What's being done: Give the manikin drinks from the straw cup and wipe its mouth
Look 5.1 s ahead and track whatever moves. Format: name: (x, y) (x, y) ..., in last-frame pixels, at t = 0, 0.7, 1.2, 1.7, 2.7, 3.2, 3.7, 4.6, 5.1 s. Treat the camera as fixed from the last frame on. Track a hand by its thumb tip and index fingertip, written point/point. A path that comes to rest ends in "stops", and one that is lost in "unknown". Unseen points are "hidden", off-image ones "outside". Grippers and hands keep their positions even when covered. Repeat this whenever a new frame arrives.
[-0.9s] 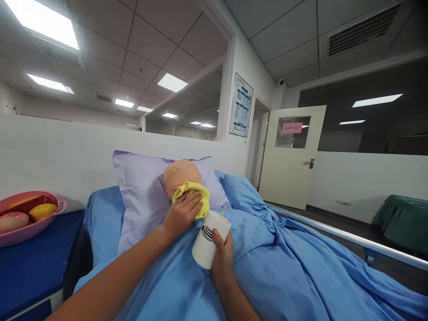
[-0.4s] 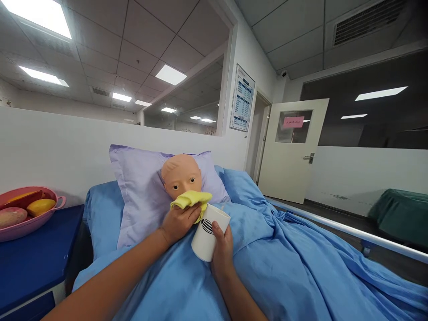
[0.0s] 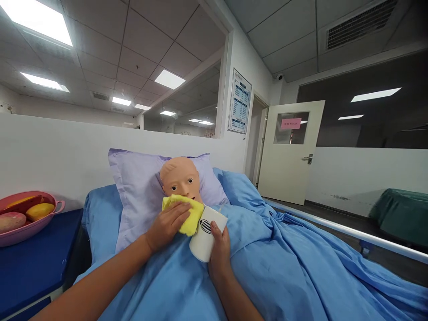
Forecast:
yellow cloth: (186, 214) (184, 206) (189, 190) (182, 198) (189, 198) (190, 215) (169, 248) (165, 251) (165, 251)
white cup with straw: (207, 235) (211, 232) (208, 233) (209, 232) (208, 233) (207, 234) (198, 241) (191, 242) (192, 242)
left hand: (184, 219)/(193, 212) (196, 223)/(199, 218) (206, 201)/(205, 190) (196, 212)/(200, 209) (202, 207)/(205, 202) (191, 223)/(199, 220) (170, 228)/(173, 227) (163, 233)/(170, 230) (163, 233)/(170, 231)
right hand: (212, 220)/(211, 214) (216, 218)/(213, 216) (215, 217)/(209, 215) (214, 217)/(211, 213) (212, 216)/(210, 211) (211, 218)/(208, 214) (196, 227)/(198, 217) (187, 231)/(191, 221) (189, 228)/(191, 220)

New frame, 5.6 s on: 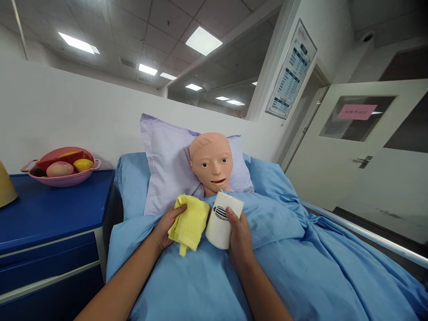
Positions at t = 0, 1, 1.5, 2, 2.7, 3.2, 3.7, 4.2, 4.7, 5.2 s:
yellow cloth: (189, 223) (189, 222) (188, 222) (189, 222) (189, 223) (189, 220) (224, 164) (214, 184) (214, 173) (214, 174)
white cup with straw: (223, 220) (222, 222) (224, 221) (225, 221) (226, 220) (226, 221) (233, 219) (235, 219) (234, 218) (232, 222)
left hand: (188, 206)/(194, 206) (188, 206)/(193, 206) (188, 206)/(194, 206) (188, 206)/(194, 206) (188, 206)/(194, 207) (190, 205)/(194, 207) (235, 177)/(244, 168) (222, 202)/(232, 199) (241, 190)/(245, 193) (236, 190)/(241, 189)
right hand: (227, 206)/(223, 202) (222, 210)/(223, 199) (227, 208)/(226, 201) (230, 207)/(227, 203) (230, 206)/(226, 203) (232, 207)/(228, 203) (243, 206)/(236, 202) (244, 205)/(238, 202) (246, 204)/(234, 201) (242, 205)/(235, 202)

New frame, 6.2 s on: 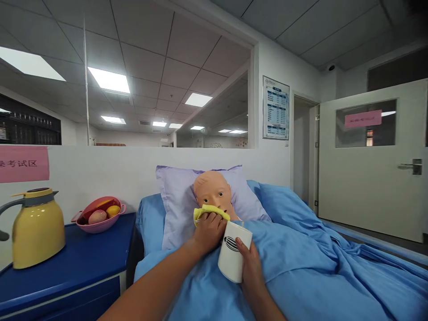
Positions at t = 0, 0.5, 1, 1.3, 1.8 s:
yellow cloth: (210, 213) (120, 226) (70, 264) (75, 263) (82, 258)
white cup with straw: (234, 252) (196, 247) (166, 243) (118, 246) (108, 233)
left hand: (224, 226)/(224, 221) (116, 222)/(122, 216) (63, 257)/(66, 248) (59, 262)/(70, 247) (69, 252)/(79, 239)

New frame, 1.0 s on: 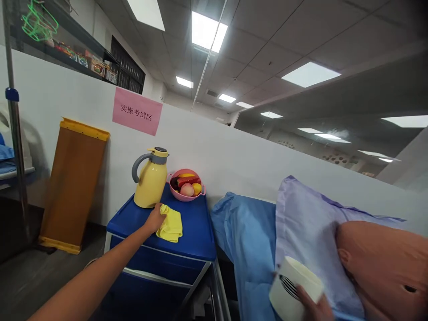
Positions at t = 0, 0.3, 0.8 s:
white cup with straw: (295, 290) (218, 241) (201, 214)
right hand: (281, 272)/(282, 263) (218, 232)/(223, 229) (198, 208)/(208, 206)

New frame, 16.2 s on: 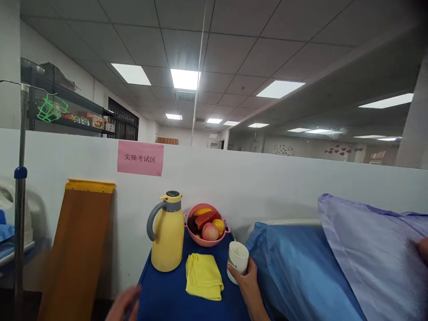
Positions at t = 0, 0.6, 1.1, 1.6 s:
white cup with straw: (237, 262) (229, 270) outside hidden
yellow thermos jug: (168, 235) (169, 235) (175, 253) hidden
left hand: (149, 297)/(153, 274) (160, 209)/(158, 216) (166, 208)/(162, 218) (262, 193)/(209, 217)
right hand: (230, 265)/(244, 258) (221, 264)/(229, 259) outside/(252, 296) unknown

